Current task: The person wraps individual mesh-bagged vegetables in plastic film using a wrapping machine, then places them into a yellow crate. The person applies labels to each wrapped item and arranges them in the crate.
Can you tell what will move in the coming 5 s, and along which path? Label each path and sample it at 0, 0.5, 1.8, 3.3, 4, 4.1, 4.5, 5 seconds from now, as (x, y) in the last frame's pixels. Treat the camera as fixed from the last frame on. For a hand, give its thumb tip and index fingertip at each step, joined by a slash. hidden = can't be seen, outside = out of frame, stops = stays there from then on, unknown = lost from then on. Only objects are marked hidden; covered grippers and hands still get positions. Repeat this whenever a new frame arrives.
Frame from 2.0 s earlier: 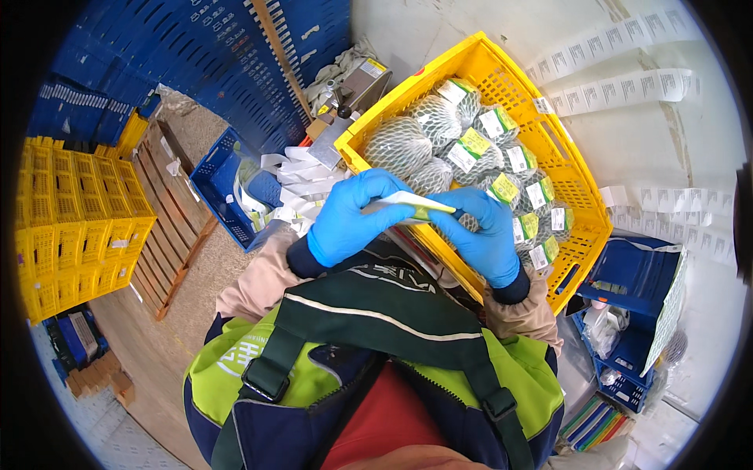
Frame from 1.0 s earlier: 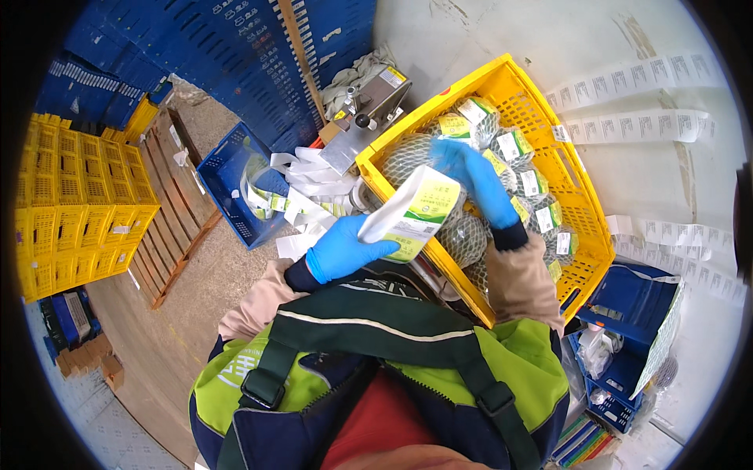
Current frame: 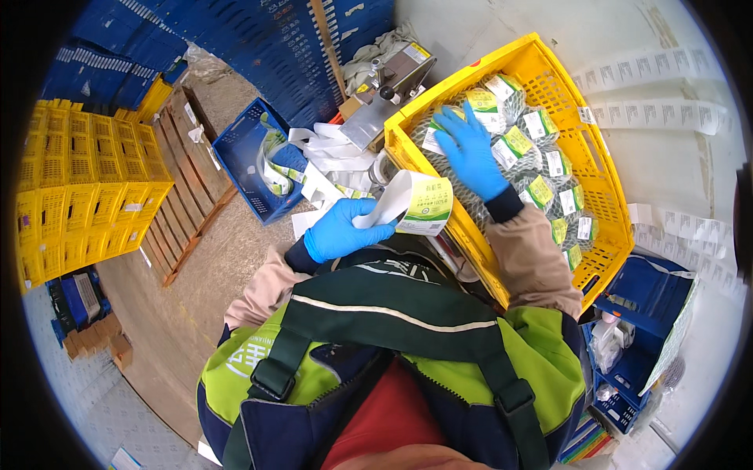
long backing strip of green-yellow labels: (412, 203) (409, 235) (432, 241) (434, 246) (438, 255) (447, 260) (465, 273) (463, 245)
green-yellow product label: (428, 206) (433, 240) (466, 171) stops
green-yellow product label: hidden hidden (531, 214) (489, 215) stops
green-yellow product label: hidden hidden (459, 245) (507, 249) stops
green-yellow product label: hidden hidden hidden (466, 258) (496, 283) (499, 283) (535, 288) hidden
left hand: (389, 234)/(391, 223) (425, 252)/(426, 232) (431, 267)/(433, 248) (441, 271)/(444, 253) (486, 281)/(501, 257) (477, 292)/(490, 274) (473, 287)/(469, 273) (472, 264)/(471, 248)
right hand: (437, 142)/(441, 114) (458, 244)/(456, 231) (559, 206)/(558, 198) (499, 259)/(512, 227) (494, 295)/(503, 284) (502, 295)/(512, 284) (540, 289)/(550, 281) (519, 288)/(533, 254)

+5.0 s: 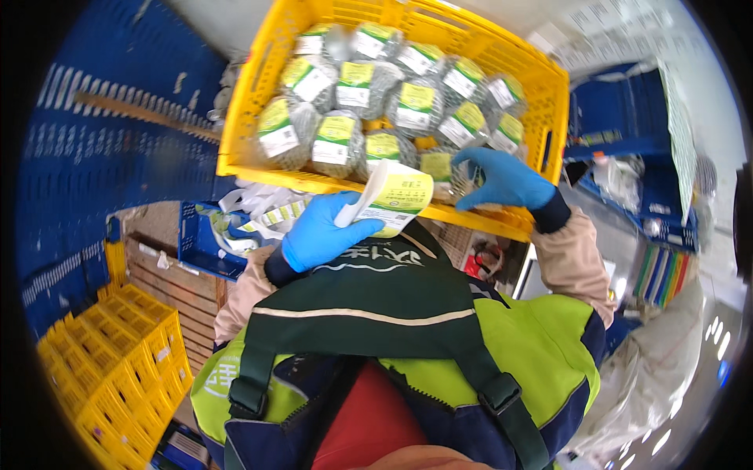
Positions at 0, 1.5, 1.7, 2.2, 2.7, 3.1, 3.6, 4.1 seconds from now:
long backing strip of green-yellow labels: (391, 200) (147, 208) (123, 215) stops
stack of green sticker sheets: (680, 147) (680, 147) (680, 147) (680, 147) (673, 152) (473, 137) (360, 110) (365, 127)
left hand: (378, 225)/(375, 208) (89, 205)/(81, 218) (102, 180)/(88, 188) (217, 99)/(188, 76) (439, 99)/(385, 1) (404, 151)/(403, 68) (323, 96)/(322, 68) (354, 96)/(359, 81)
right hand: (463, 207)/(459, 162) (567, 191)/(577, 181) (585, 230)/(588, 226) (685, 222)/(680, 226) (670, 249)/(689, 255) (575, 174)/(585, 159) (369, 77)/(344, 20) (390, 92)/(357, 66)

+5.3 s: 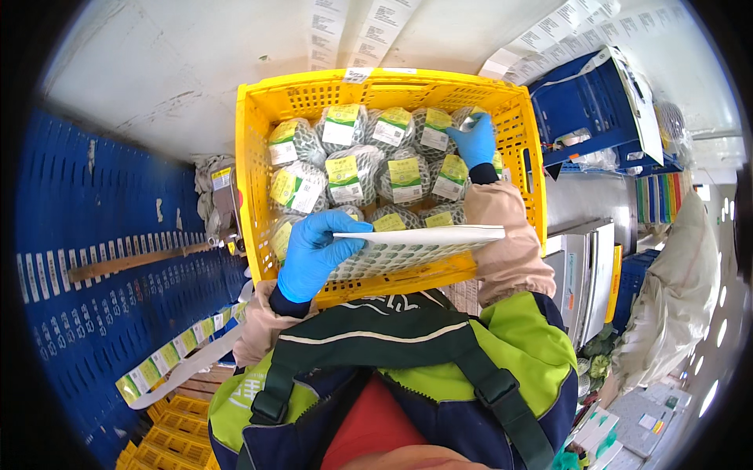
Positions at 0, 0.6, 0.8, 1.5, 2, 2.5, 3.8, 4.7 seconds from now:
stack of green sticker sheets: (412, 247) (386, 273) (370, 262) (381, 234) (398, 234) (389, 239) (406, 324) (366, 333)
left hand: (361, 244)/(359, 231) (301, 282)/(296, 274) (280, 279)/(272, 264) (333, 233)/(330, 218) (362, 227)/(362, 217) (353, 208)/(354, 200) (366, 332)/(363, 320) (323, 344)/(315, 335)
right hand: (451, 125)/(475, 114) (368, 115)/(379, 102) (359, 114)/(369, 94) (464, 224)/(463, 211) (474, 229)/(467, 202) (467, 247)/(450, 233) (426, 170)/(442, 155) (364, 168)/(369, 146)

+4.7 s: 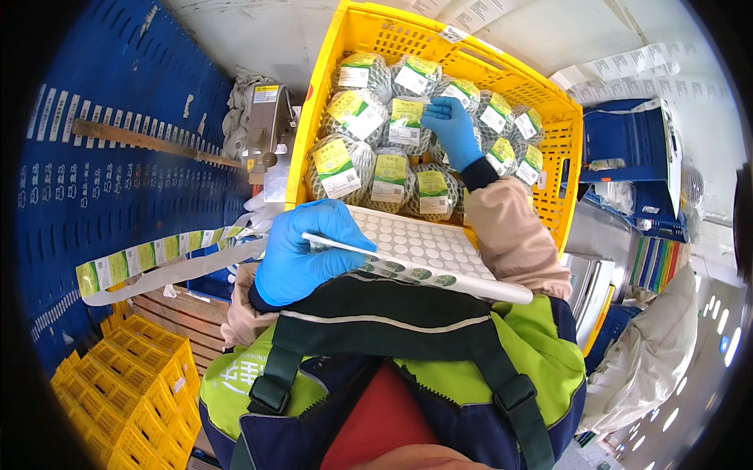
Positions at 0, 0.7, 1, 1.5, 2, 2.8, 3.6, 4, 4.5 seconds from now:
stack of green sticker sheets: (414, 258) (431, 197) (436, 196) (413, 138) (403, 118) (285, 97) (406, 183) (207, 108) (140, 134)
left hand: (363, 259)/(360, 245) (423, 186)/(422, 177) (422, 163)/(424, 165) (344, 102)/(348, 94) (308, 95)/(330, 87) (146, 175)/(163, 125) (398, 158)/(392, 138) (62, 182)/(67, 177) (69, 262)/(68, 225)
right hand: (423, 121)/(432, 104) (471, 194)/(454, 170) (465, 210)/(459, 186) (532, 215)/(534, 217) (488, 208)/(498, 197) (403, 176)/(412, 158) (419, 140)/(407, 121) (662, 111)/(669, 90) (392, 103)/(393, 104)

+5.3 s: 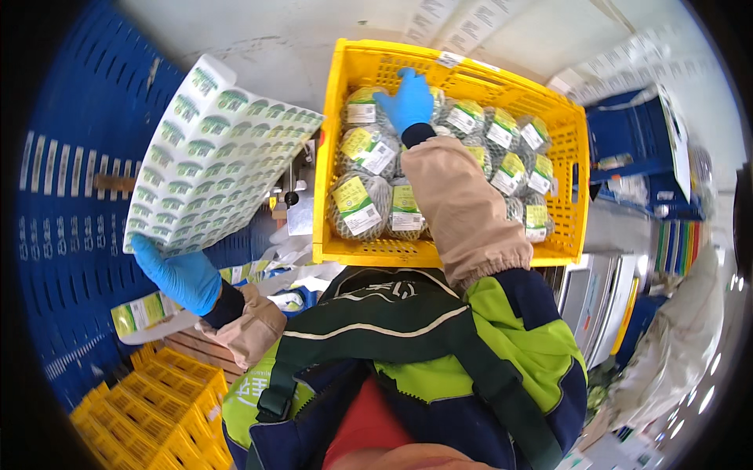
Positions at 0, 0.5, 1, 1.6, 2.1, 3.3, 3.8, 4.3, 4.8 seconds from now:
stack of green sticker sheets: (212, 159) (260, 113) (278, 123) (266, 121) (306, 132) (446, 152) (459, 156) (405, 129) (252, 144)
left hand: (134, 244)/(139, 211) (131, 208)/(139, 164) (149, 217)/(154, 166) (146, 217)/(150, 169) (208, 183)/(205, 164) (391, 199)/(360, 126) (388, 172)/(369, 130) (302, 153)/(261, 107) (187, 192)/(169, 188)
right hand: (382, 92)/(402, 76) (436, 172)/(435, 163) (381, 209)/(378, 200) (343, 226)/(337, 202) (352, 233)/(341, 202) (494, 143)/(492, 122) (496, 144)/(500, 117) (463, 158)/(456, 136) (520, 129)/(516, 109)

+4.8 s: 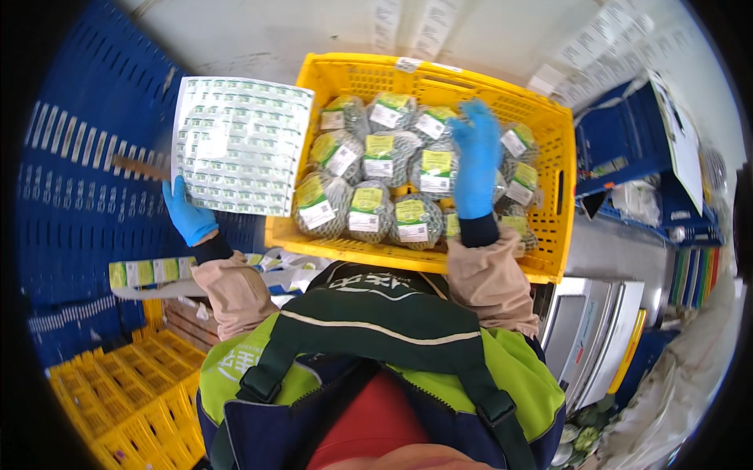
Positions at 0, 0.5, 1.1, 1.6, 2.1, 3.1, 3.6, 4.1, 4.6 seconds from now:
stack of green sticker sheets: (239, 146) (224, 191) (201, 189) (193, 199) (152, 205) (174, 183) stops
left hand: (181, 180)/(170, 176) (179, 228)/(169, 227) (167, 240)/(140, 230) (159, 249)/(137, 232) (120, 257)/(108, 230) (128, 244)/(118, 217) (130, 243)/(123, 218) (131, 240)/(124, 208) (134, 256)/(124, 221)
right hand: (471, 126)/(471, 107) (374, 189)/(364, 168) (353, 239)/(335, 204) (354, 240)/(339, 206) (351, 285)/(346, 249) (399, 222)/(410, 180) (394, 212)/(422, 172) (501, 213)/(526, 201) (462, 148)/(484, 129)

